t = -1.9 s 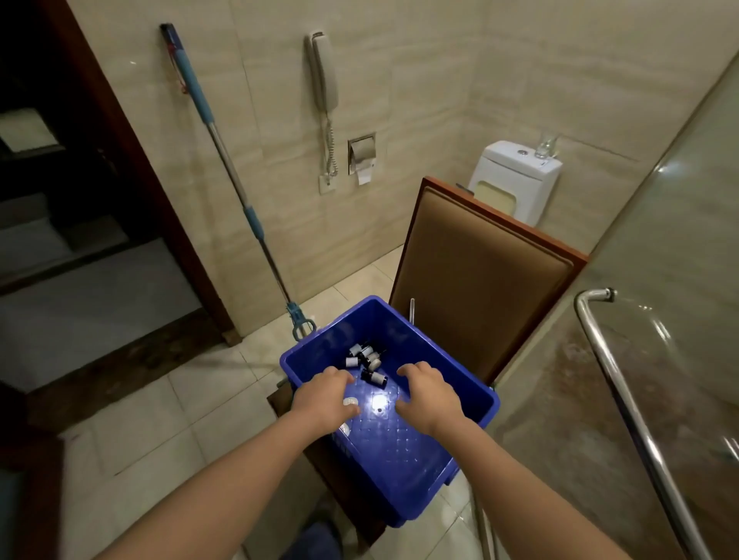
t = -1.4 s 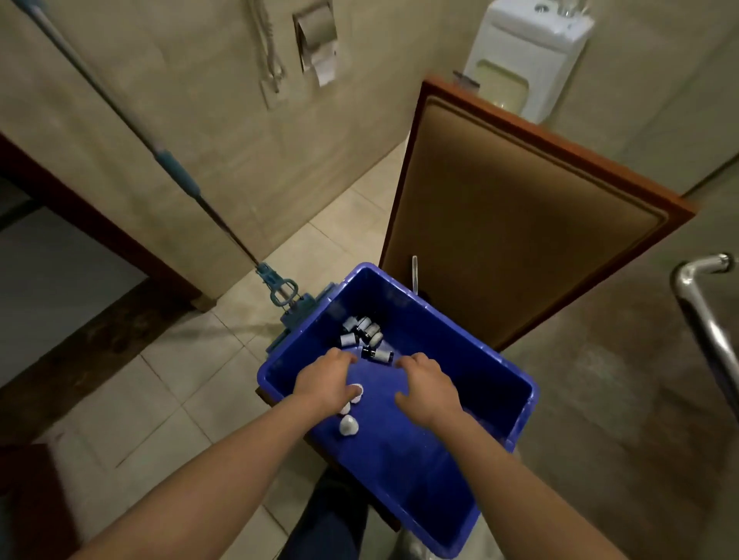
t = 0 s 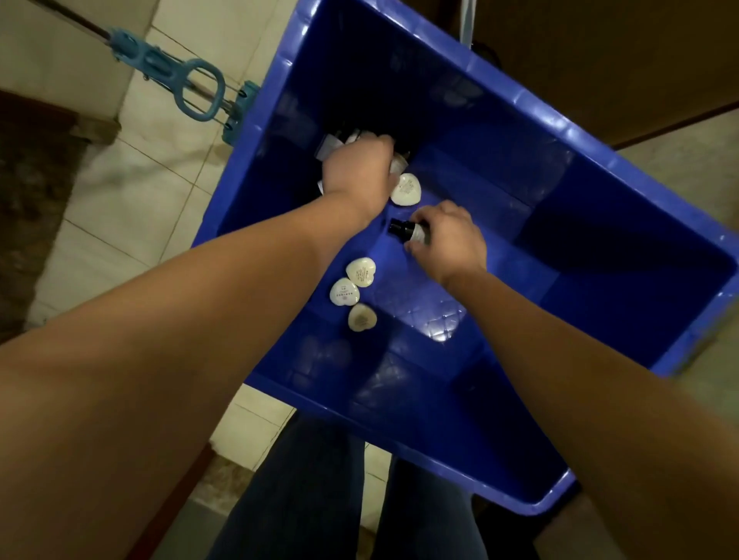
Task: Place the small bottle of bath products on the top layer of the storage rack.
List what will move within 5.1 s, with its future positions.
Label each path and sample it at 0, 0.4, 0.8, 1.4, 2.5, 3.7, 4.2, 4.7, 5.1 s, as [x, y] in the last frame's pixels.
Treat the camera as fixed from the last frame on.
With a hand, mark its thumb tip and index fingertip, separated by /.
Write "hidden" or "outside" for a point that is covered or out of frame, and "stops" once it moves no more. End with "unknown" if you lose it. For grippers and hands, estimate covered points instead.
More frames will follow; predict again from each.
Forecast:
small dark bottle with grey label: [413, 232] [427, 247] [443, 261] [552, 360] outside hidden hidden hidden hidden
small dark bottle with grey label: [394, 165] [397, 176] [406, 225] [493, 285] outside hidden hidden hidden hidden
left hand: [391, 161]/[382, 148] [388, 193]/[377, 168] [402, 255]/[392, 238] [531, 258]/[513, 292] outside unknown
right hand: [413, 239]/[415, 223] [424, 254]/[434, 244] [438, 266]/[448, 256] [574, 311]/[545, 314] outside unknown

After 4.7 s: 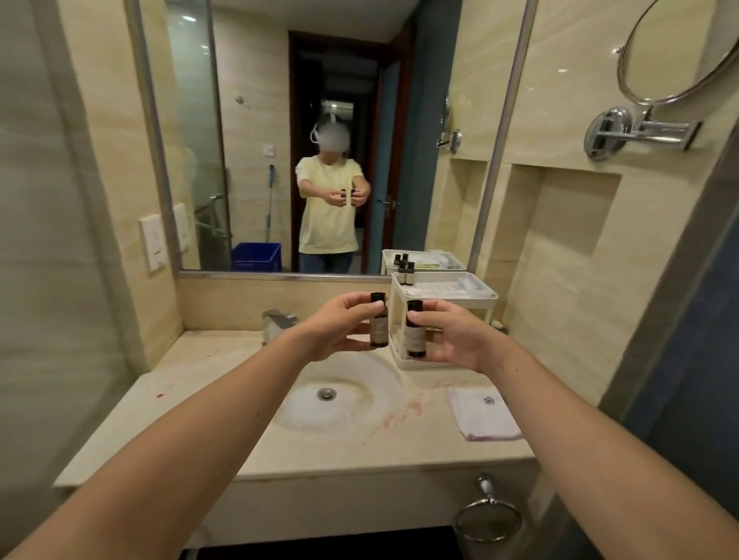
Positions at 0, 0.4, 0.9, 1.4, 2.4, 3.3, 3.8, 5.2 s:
small dark bottle with grey label: [416, 329] [426, 286] [436, 267] [443, 257] [429, 268] [434, 267] [434, 267] hidden
small dark bottle with grey label: [379, 321] [398, 279] [416, 265] [430, 256] [420, 271] [425, 267] [425, 267] hidden
left hand: [383, 306]/[390, 304] [402, 267]/[409, 266] [422, 256]/[424, 254] [434, 250]/[432, 245] [423, 262]/[423, 256] [398, 272]/[387, 258] [317, 313]/[300, 298] outside
right hand: [404, 322]/[404, 313] [418, 278]/[418, 272] [431, 261]/[432, 256] [441, 252]/[442, 248] [428, 265]/[429, 260] [408, 266]/[402, 253] [335, 313]/[324, 296] outside

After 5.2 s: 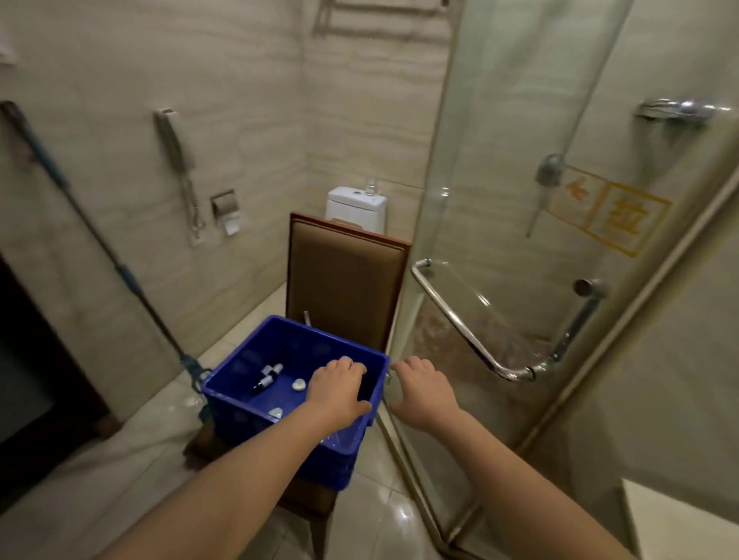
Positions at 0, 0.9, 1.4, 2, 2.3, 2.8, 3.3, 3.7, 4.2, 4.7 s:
small dark bottle with white label: [264, 382] [264, 382] [264, 382] [264, 382] [264, 382] [269, 388] [269, 392] [272, 389] [279, 368] [280, 334]
small dark bottle with white label: [277, 369] [277, 369] [277, 369] [277, 369] [277, 369] [275, 373] [283, 386] [289, 381] [298, 358] [298, 338]
left hand: [375, 400]/[366, 363] [283, 368]/[269, 347] [257, 360]/[249, 345] [270, 376]/[259, 363] [268, 385]/[259, 369] [266, 388]/[262, 380] [265, 386]/[261, 388] [275, 375]/[268, 380] [278, 352]/[275, 357] [284, 316]/[280, 319]
right hand: [388, 398]/[388, 362] [308, 354]/[305, 332] [279, 348]/[281, 337] [282, 363]/[282, 354] [280, 362]/[273, 355] [281, 365]/[277, 366] [282, 379]/[287, 378] [282, 375]/[287, 374] [291, 348]/[297, 352] [293, 322]/[293, 329]

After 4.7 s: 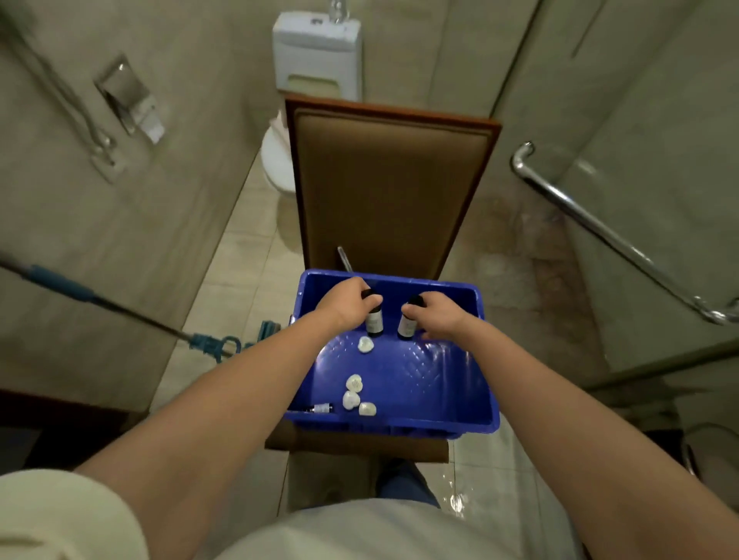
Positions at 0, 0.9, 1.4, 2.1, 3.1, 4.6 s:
small dark bottle with white label: [373, 315] [540, 310] outside outside hidden hidden
small dark bottle with white label: [409, 320] [597, 362] outside hidden hidden hidden
left hand: [380, 295]/[370, 297] [585, 306]/[562, 287] outside unknown
right hand: [402, 305]/[404, 313] [603, 336]/[607, 335] outside unknown

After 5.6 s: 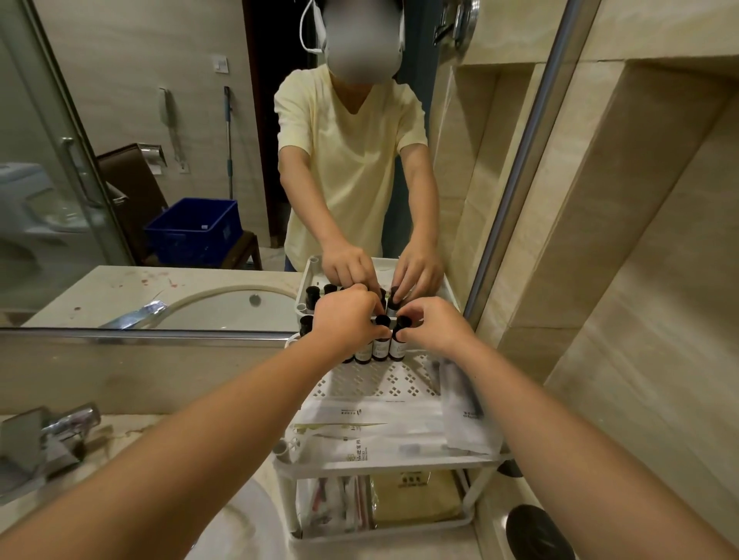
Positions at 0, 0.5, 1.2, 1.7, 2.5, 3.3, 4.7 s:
left hand: [393, 325]/[380, 304] [381, 326]/[371, 301] [272, 425]/[258, 373] outside unknown
right hand: [396, 334]/[393, 317] [396, 334]/[399, 298] [301, 411]/[308, 354] outside unknown

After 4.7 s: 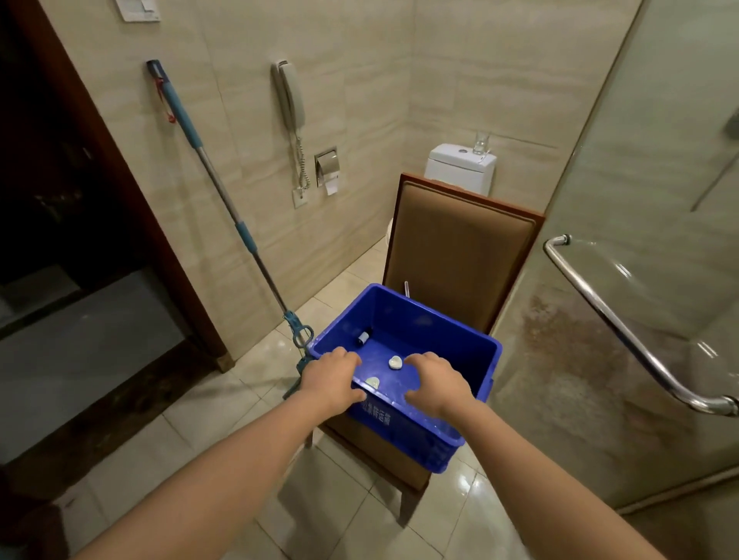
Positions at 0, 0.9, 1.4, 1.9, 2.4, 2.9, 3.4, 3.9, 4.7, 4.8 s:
small dark bottle with white label: hidden hidden [344, 365] [342, 380] [340, 386] [353, 374] [362, 356] [359, 355] [355, 362] [356, 363]
left hand: [368, 389]/[359, 357] [351, 341]/[347, 328] [344, 364]/[345, 358] [337, 380]/[338, 377] [333, 382]/[336, 380] [357, 369]/[349, 370] [361, 345]/[357, 352] [364, 338]/[358, 353] [357, 349]/[358, 356] [357, 349]/[358, 358]
right hand: [407, 389]/[406, 358] [383, 344]/[386, 331] [372, 364]/[376, 357] [371, 375]/[374, 368] [370, 380]/[375, 373] [376, 360]/[378, 355] [372, 335]/[376, 332] [367, 327]/[368, 333] stops

